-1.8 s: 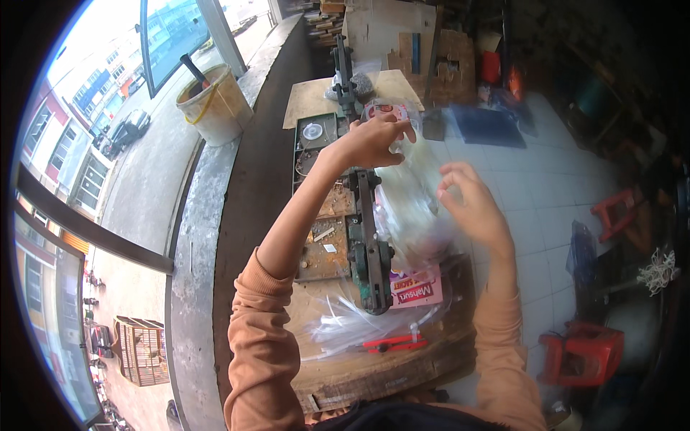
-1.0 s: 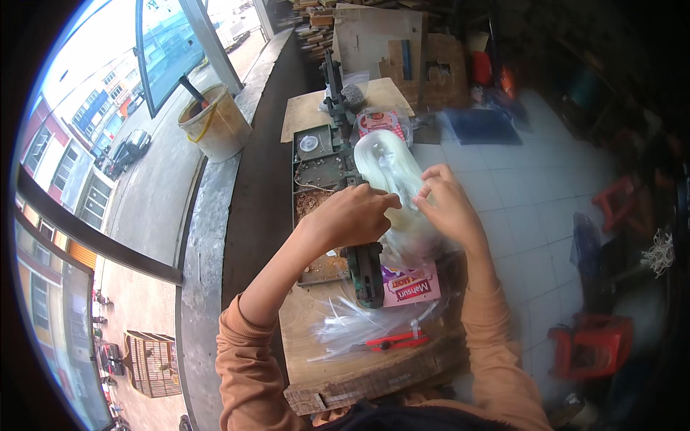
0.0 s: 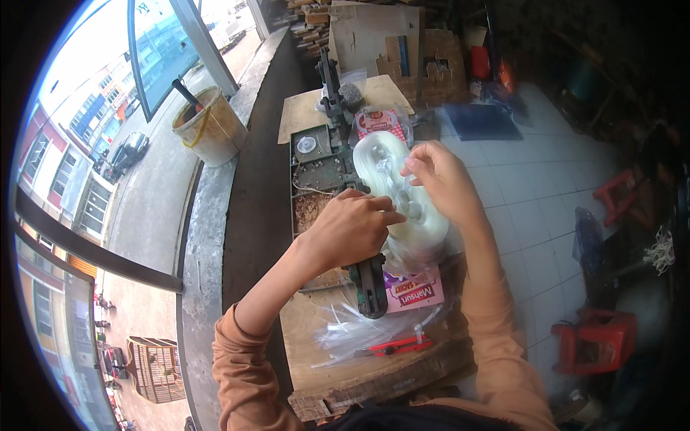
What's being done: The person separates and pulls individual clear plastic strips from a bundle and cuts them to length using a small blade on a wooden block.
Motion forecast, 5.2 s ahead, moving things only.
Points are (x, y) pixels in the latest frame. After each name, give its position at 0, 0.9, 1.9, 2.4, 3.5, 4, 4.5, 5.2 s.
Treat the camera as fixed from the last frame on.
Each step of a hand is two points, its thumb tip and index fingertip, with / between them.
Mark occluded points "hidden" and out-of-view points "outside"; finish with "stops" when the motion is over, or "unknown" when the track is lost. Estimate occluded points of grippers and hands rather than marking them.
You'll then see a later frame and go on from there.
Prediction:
coiled whitish bundle of plastic strips: (401, 192) (399, 191) (397, 189) (408, 197) (408, 193) (404, 198) (409, 202) (413, 204)
long clear plastic strip: (403, 179) (404, 178) (501, 219) (484, 328) (554, 145) (593, 330) outside (506, 360)
left hand: (375, 231)/(402, 218) (377, 231)/(400, 219) (381, 222)/(399, 213) (380, 215)/(396, 201) (388, 216)/(403, 201) (389, 219)/(400, 203) (390, 213)/(406, 196) (396, 202)/(410, 190)

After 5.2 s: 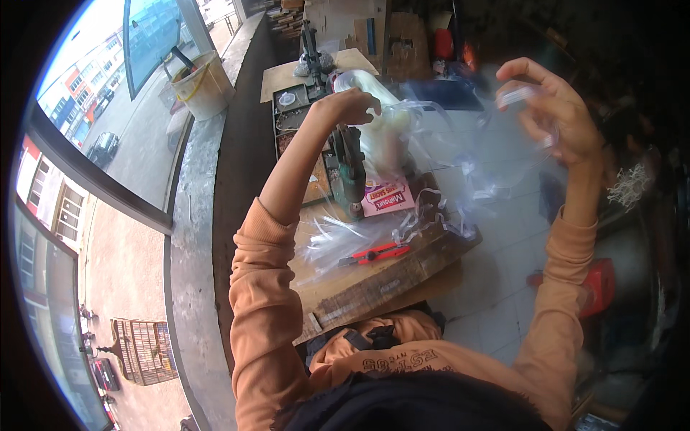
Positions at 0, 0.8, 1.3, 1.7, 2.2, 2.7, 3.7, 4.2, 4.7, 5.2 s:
long clear plastic strip: (474, 172) (481, 183) (492, 174) (418, 217) (339, 241) (332, 250) (331, 242) (315, 268) (320, 261) (316, 259)
left hand: (369, 118)/(379, 111) (370, 118)/(382, 107) (463, 215)/(447, 177) (409, 230)/(410, 219) (283, 241)/(289, 234) (253, 260)/(253, 256) (245, 273)/(256, 253) (248, 312)/(252, 281) (221, 292)/(208, 276) (276, 300)/(241, 266)
right hand: (529, 92)/(502, 77) (553, 97)/(525, 77) (541, 79)/(517, 59) (441, 123)/(401, 106) (357, 287)/(360, 256) (457, 226)/(453, 229) (486, 253)/(492, 233) (355, 306)/(349, 294) (434, 306)/(429, 304) (325, 292)/(328, 279)

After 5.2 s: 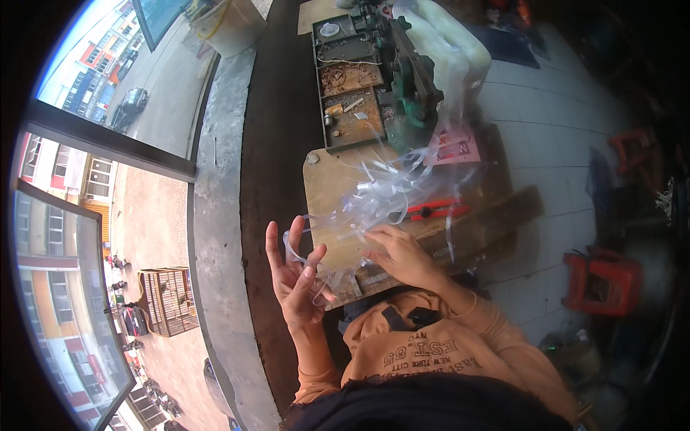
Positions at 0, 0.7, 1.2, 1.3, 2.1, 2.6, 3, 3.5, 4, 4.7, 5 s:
long clear plastic strip: (361, 215) (376, 245) (457, 243) (487, 240) (486, 218) (531, 227) (547, 183) (502, 197) (499, 188) (484, 172) (480, 153)
left hand: (311, 268)/(270, 223) (380, 282)/(339, 240) (379, 296)/(397, 266) (404, 313)/(426, 290) (494, 311)/(515, 296) (506, 207)/(520, 198) (516, 195)/(520, 182) (511, 227)/(517, 239) (509, 267)/(506, 260) (482, 113)/(469, 98) (454, 112)/(459, 111)
right hand: (368, 254)/(372, 237) (382, 284)/(389, 261) (543, 262)/(525, 284) (554, 307)/(533, 310) (508, 347)/(494, 334) (609, 389)/(612, 393) (593, 406)/(598, 406) (542, 282)/(547, 251) (479, 108)/(486, 97) (492, 143)/(488, 141) (486, 107)/(491, 107)

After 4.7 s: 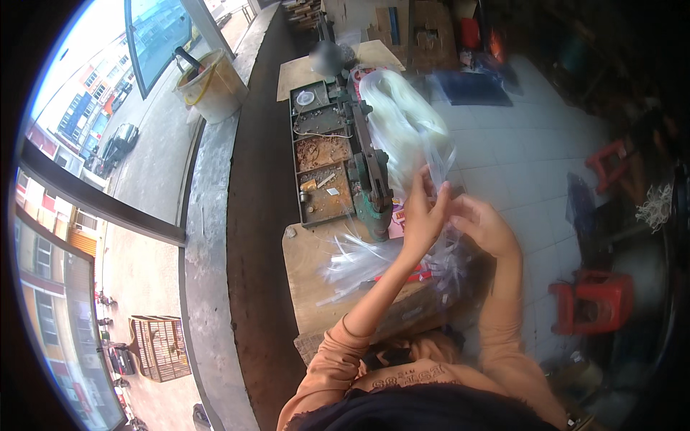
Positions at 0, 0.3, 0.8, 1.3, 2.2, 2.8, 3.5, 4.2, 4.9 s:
long clear plastic strip: (444, 242) (440, 225) (439, 227) (439, 230) (459, 231) (443, 229) (445, 214) (464, 220) (457, 173)
left hand: (441, 186)/(430, 171) (415, 189)/(421, 185) (422, 182)/(429, 180) (425, 187)/(429, 178) (447, 231)/(448, 210) (427, 237)/(439, 224) (430, 238)/(436, 215) (433, 288)/(435, 268) (438, 269)/(446, 259)
right hand: (450, 216)/(447, 213) (445, 181)/(450, 179) (456, 178)/(458, 166) (440, 204)/(443, 197) (459, 180)/(447, 163) (502, 128)/(464, 117) (453, 70)/(429, 56) outside outside

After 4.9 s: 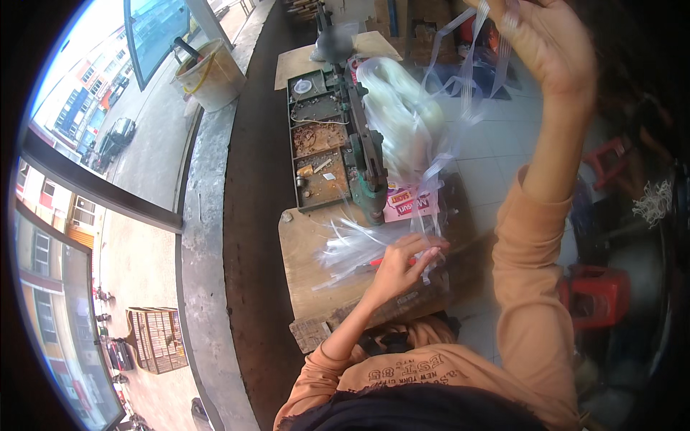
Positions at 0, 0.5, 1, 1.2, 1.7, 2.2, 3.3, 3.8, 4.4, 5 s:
long clear plastic strip: (447, 151) (408, 191) (422, 223) (443, 228) (435, 275) (413, 291) (514, 322) (504, 319) (410, 232) (392, 219)
left hand: (431, 251)/(439, 242) (197, 336)/(231, 337) (392, 302)/(385, 236) (456, 284)/(457, 245) (408, 282)/(402, 273) (397, 363)/(396, 338) (331, 353)/(323, 350) (325, 279)/(362, 280) (404, 281)/(412, 277) (363, 357)/(385, 364)
right hand: outside (487, 29)/(444, 19) (503, 159)/(454, 124) unknown

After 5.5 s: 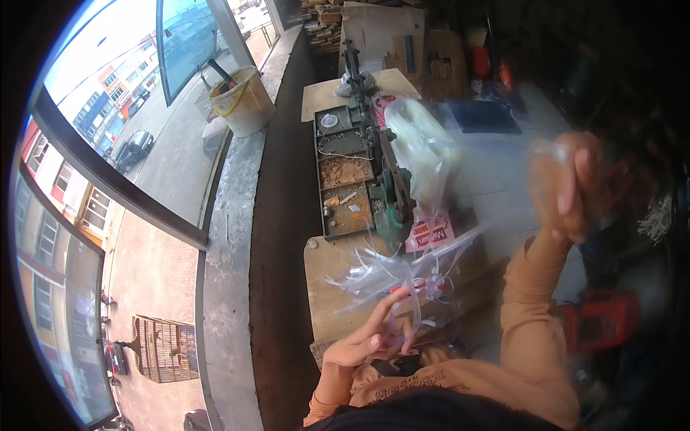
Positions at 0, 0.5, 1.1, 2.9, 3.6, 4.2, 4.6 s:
long clear plastic strip: (442, 259) (471, 266) (477, 245) (502, 308) (487, 307) (438, 295) (411, 312)
left hand: (376, 334)/(417, 300) (479, 273)/(487, 289) (506, 378)/(505, 368) (478, 326)/(491, 305) (480, 334)/(494, 316) (427, 373)/(430, 363) (387, 365)/(402, 369)
right hand: (592, 143)/(561, 198) (544, 347)/(515, 337) (443, 155)/(435, 184) unknown

